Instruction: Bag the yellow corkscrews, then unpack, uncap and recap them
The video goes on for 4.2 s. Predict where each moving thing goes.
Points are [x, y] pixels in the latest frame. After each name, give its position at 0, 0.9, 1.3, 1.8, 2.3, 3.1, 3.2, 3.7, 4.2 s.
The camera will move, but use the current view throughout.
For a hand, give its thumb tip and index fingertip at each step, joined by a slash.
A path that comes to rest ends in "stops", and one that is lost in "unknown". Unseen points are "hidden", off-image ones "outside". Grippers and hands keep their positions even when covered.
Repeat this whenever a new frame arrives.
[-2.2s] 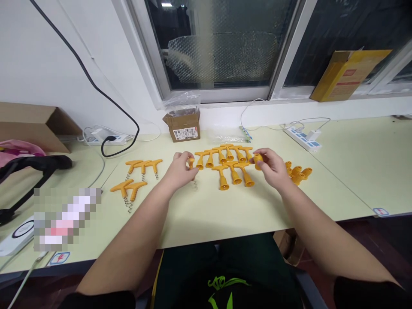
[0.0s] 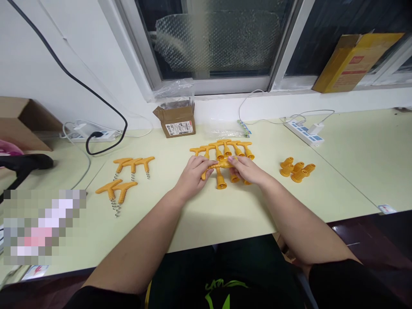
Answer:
yellow corkscrew cap: [225, 164] [225, 162] [228, 168] [213, 180] [206, 190] [208, 186] stops
yellow T-handle corkscrew: [124, 189] [124, 189] [124, 189] [124, 189] [124, 189] [124, 189] [124, 189] [166, 219] [187, 155]
yellow corkscrew cap: [298, 176] [298, 176] [298, 176] [298, 176] [298, 176] [298, 176] [298, 176] [300, 177] [266, 164]
left hand: [211, 171]/[218, 164] [214, 171]/[215, 169] [216, 176]/[220, 171] [207, 160]/[193, 158] [208, 172]/[203, 169] [146, 180]/[141, 176] [128, 190]/[124, 187] [158, 227]/[164, 203] [195, 154]/[192, 154]
right hand: [227, 159]/[228, 169] [227, 166]/[226, 158] [228, 155]/[229, 169] [217, 188]/[223, 180] [225, 173]/[228, 174] [281, 155]/[283, 154] [296, 162]/[298, 160] [296, 176]/[302, 174] [265, 166]/[263, 159]

